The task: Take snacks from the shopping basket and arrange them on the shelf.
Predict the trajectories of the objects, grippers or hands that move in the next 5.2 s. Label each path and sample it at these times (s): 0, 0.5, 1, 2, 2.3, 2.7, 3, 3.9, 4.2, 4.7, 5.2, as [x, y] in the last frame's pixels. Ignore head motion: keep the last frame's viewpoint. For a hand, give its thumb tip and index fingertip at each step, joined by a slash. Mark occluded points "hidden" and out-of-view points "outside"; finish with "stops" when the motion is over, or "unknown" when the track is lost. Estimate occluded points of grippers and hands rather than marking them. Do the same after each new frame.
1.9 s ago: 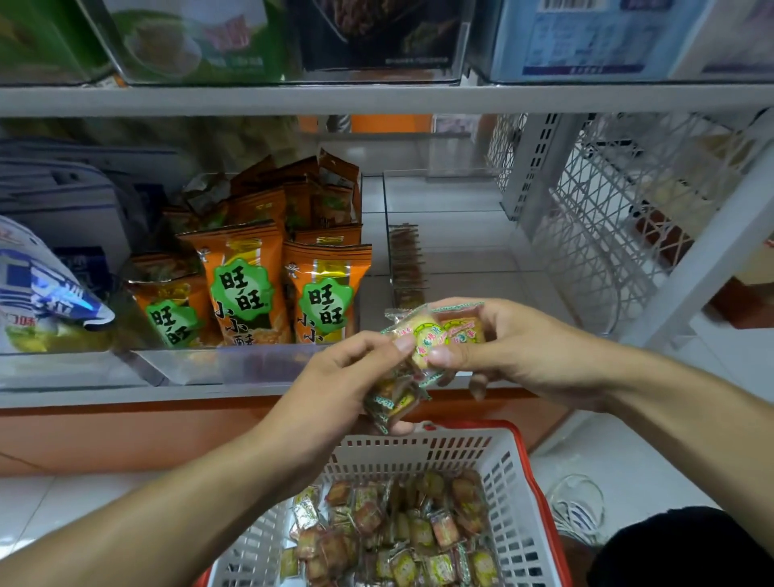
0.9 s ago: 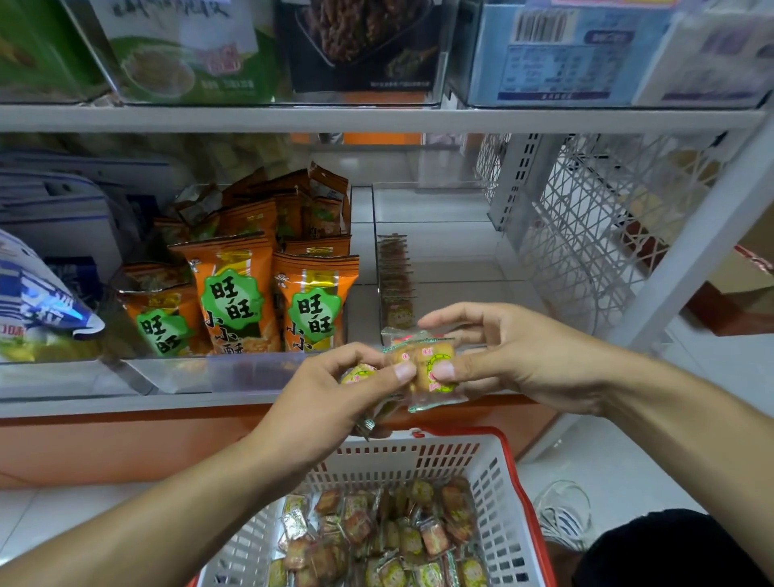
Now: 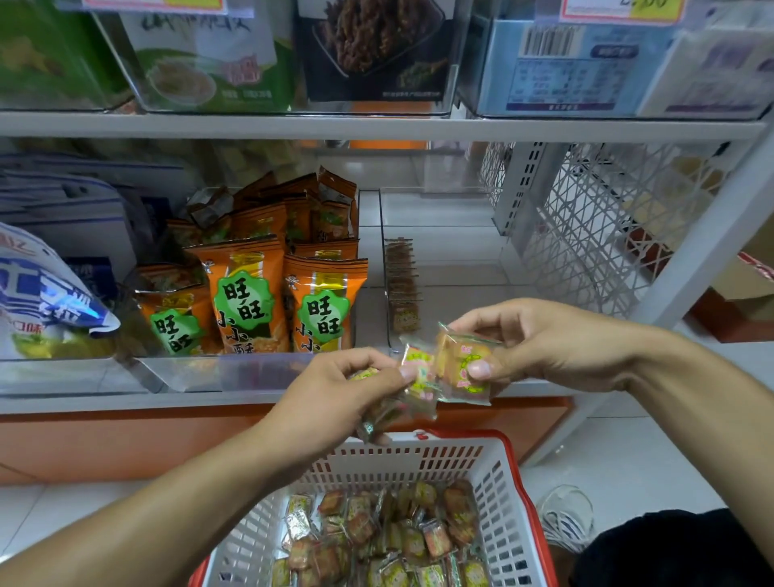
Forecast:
small wrapped biscuit packets: [463, 364] [430, 324] [408, 324] hidden hidden hidden hidden hidden hidden hidden hidden
small wrapped biscuit packets: [417, 369] [406, 371] [419, 388] [407, 336] [418, 326] [427, 377] [436, 310] [400, 333] hidden hidden hidden
bunch of wrapped biscuit packets: [381, 402] [383, 400] [390, 417] [376, 384] [375, 379] [369, 396] [388, 400] [382, 383] [389, 368] [410, 338] [408, 355]
left hand: [416, 368]/[411, 388] [400, 364]/[399, 371] [412, 380]/[397, 356] [368, 360]/[395, 353] [376, 362]/[390, 347] [406, 403]/[399, 360] [427, 401]/[386, 324] [369, 374]/[379, 331] [401, 375]/[361, 289] [418, 376]/[382, 304] [415, 383]/[387, 326]
right hand: [475, 380]/[441, 349] [429, 330]/[429, 299] [409, 343]/[419, 315] [409, 351]/[394, 327] [428, 336]/[411, 317] [432, 375]/[409, 363] [429, 328]/[434, 294] [395, 316]/[418, 310] [407, 371]/[393, 340] [427, 357]/[418, 323] [422, 348]/[408, 333]

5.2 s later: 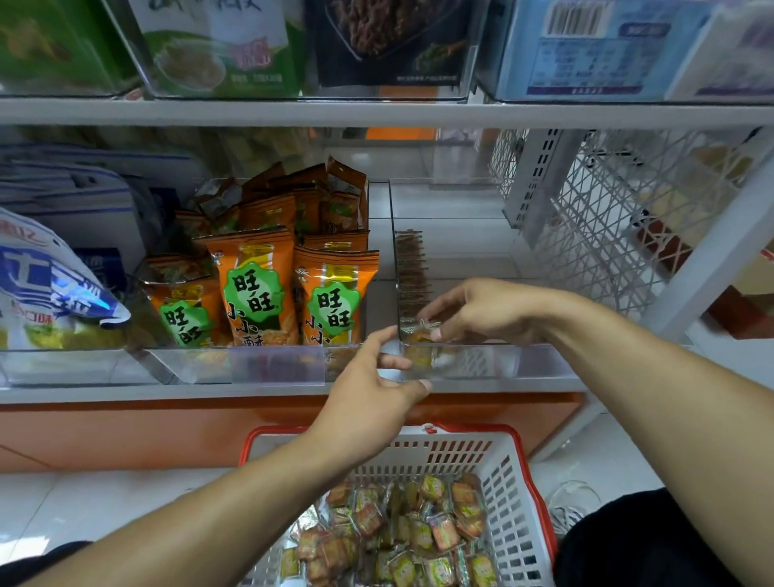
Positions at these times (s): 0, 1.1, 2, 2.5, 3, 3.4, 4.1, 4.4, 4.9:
handful of wrapped biscuit packets: hidden hidden hidden hidden outside [433, 570] [463, 376] [449, 354] [458, 311]
handful of wrapped biscuit packets: hidden hidden hidden hidden outside [403, 579] [367, 436] [391, 422] [394, 417]
left hand: [427, 377]/[398, 319] [434, 395]/[400, 324] outside outside outside [403, 564]/[400, 571] [379, 396]/[410, 375] [421, 376]/[430, 371] [418, 364]/[432, 372]
right hand: [433, 342]/[419, 326] [412, 315]/[431, 340] outside/[417, 548] outside/[419, 572] outside outside/[441, 579] [442, 346]/[419, 368] [442, 321]/[418, 346] [460, 315]/[443, 284]

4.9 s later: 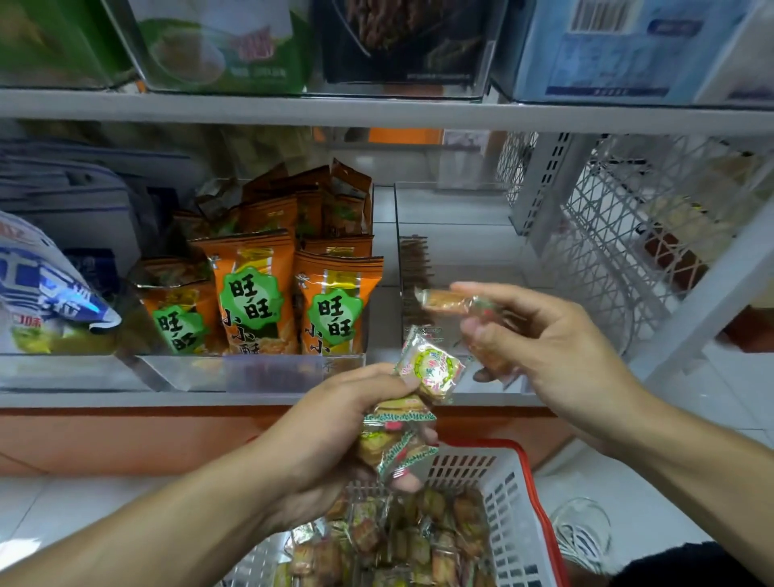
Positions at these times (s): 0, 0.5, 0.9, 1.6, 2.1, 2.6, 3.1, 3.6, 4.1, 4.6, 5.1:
handful of wrapped biscuit packets: [466, 324] [441, 354] [436, 361] [440, 350] [440, 374] [446, 451] [443, 423] [450, 357] [415, 363] [437, 370] [480, 279]
handful of wrapped biscuit packets: [395, 436] [392, 428] [390, 424] [372, 410] [365, 422] [387, 437] [387, 447] [387, 427] [383, 422] [381, 407] [428, 385]
left hand: [422, 379]/[436, 387] [434, 374]/[429, 364] [432, 388]/[428, 362] [403, 379]/[405, 340] [403, 400]/[399, 376] [420, 478]/[432, 439] [441, 425]/[434, 429] [417, 377]/[421, 381] [427, 378]/[423, 372] [404, 356]/[424, 360] [467, 342]/[390, 274]
right hand: [468, 329]/[450, 295] [445, 368]/[451, 335] [437, 372]/[437, 363] [439, 356]/[431, 358] [446, 392]/[435, 368] [459, 467]/[447, 423] [447, 401]/[440, 373] [467, 383]/[450, 342] [425, 373]/[424, 344] [444, 394]/[415, 341] [466, 299]/[475, 274]

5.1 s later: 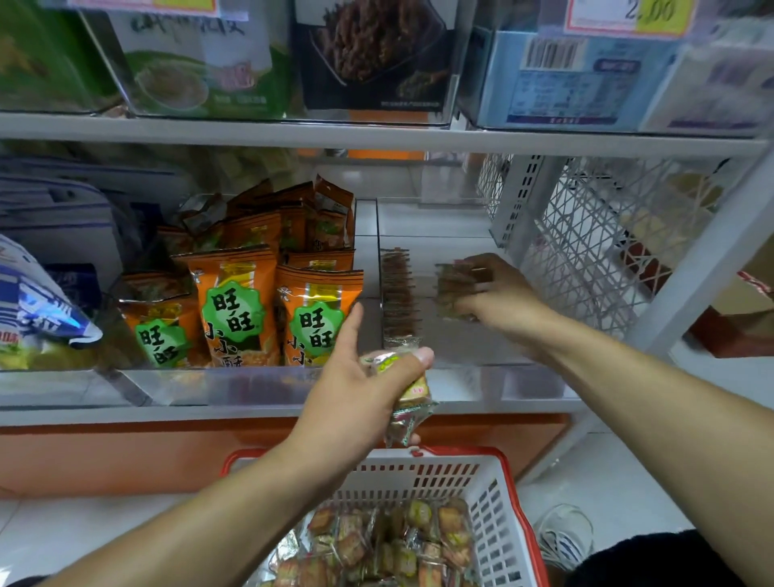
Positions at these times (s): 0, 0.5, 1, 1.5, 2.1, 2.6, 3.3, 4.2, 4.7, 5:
handful of wrapped biscuit packets: [457, 290] [427, 270] [424, 269] stops
handful of wrapped biscuit packets: [405, 393] [413, 402] [402, 394] [366, 394] [385, 380] [387, 391] [388, 381] [466, 286] [427, 288] [426, 289]
left hand: [439, 352]/[369, 287] [441, 365]/[390, 301] [428, 354]/[382, 305] [355, 316]/[387, 330] [369, 405]/[374, 326] [389, 425]/[383, 310] [400, 405]/[388, 320] [450, 387]/[404, 293] [453, 409]/[403, 305] unknown
right hand: [445, 310]/[453, 286] [425, 272]/[432, 255] [420, 275]/[428, 260] [342, 355]/[362, 337] [422, 379]/[398, 331] [414, 397]/[391, 366] [398, 394]/[383, 369] [457, 311]/[457, 278] [435, 287]/[443, 258] [424, 289]/[439, 267]

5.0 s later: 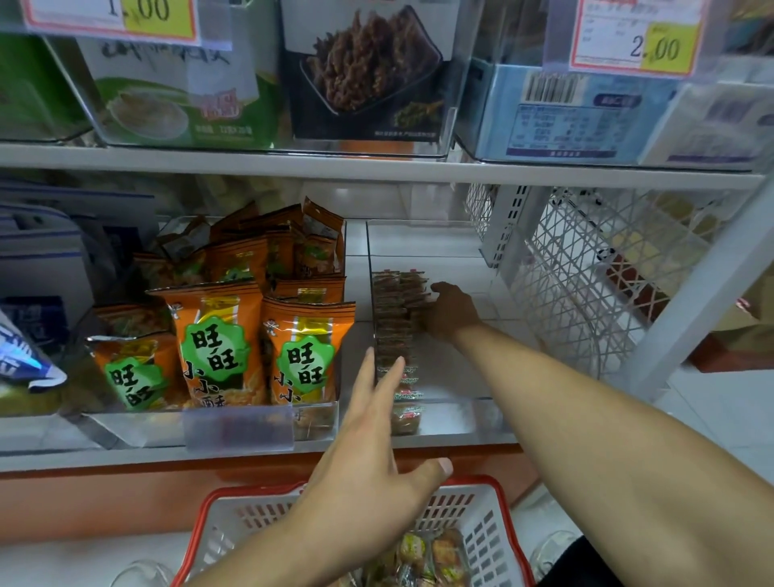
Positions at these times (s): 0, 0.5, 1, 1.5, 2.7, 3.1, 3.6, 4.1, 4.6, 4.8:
handful of wrapped biscuit packets: hidden hidden hidden hidden outside [406, 479] [431, 367] [433, 356] [434, 396] [432, 398]
bunch of wrapped biscuit packets: hidden hidden hidden hidden [313, 580] [331, 543] [354, 451] [350, 419] [329, 403] [331, 400]
right hand: [417, 312]/[431, 289] [413, 308]/[399, 305] outside outside/[328, 560] outside [406, 518]/[375, 505] [414, 392]/[402, 372] [431, 361]/[414, 356] [404, 405]/[428, 373] [417, 398]/[406, 373]

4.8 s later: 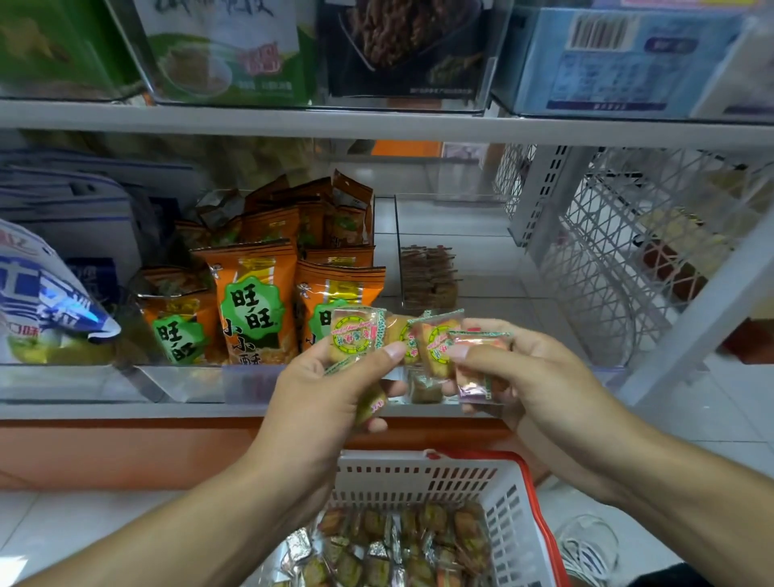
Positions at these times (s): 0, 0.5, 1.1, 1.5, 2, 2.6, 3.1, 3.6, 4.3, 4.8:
handful of wrapped biscuit packets: [462, 357] [441, 378] [435, 391] [422, 376] [481, 343] [484, 369] [475, 423] [505, 300] [454, 305] [451, 314]
bunch of wrapped biscuit packets: [363, 355] [364, 344] [371, 356] [342, 350] [357, 348] [369, 347] [403, 369] [399, 354] [413, 363] [406, 364]
left hand: [403, 348]/[389, 337] [405, 346]/[398, 331] [424, 367]/[413, 357] [382, 333]/[375, 336] [398, 349]/[387, 355] [413, 358]/[394, 363] [448, 399]/[433, 384] [435, 357]/[423, 356] [450, 376]/[410, 326] [443, 379]/[409, 327]
right hand: [447, 355]/[436, 334] [426, 370]/[412, 353] [417, 353]/[391, 372] [446, 398]/[419, 366] [484, 332]/[469, 344] [486, 380]/[474, 334] [483, 430]/[445, 352] [496, 323]/[493, 279] [460, 312]/[469, 263] [463, 278]/[459, 242]

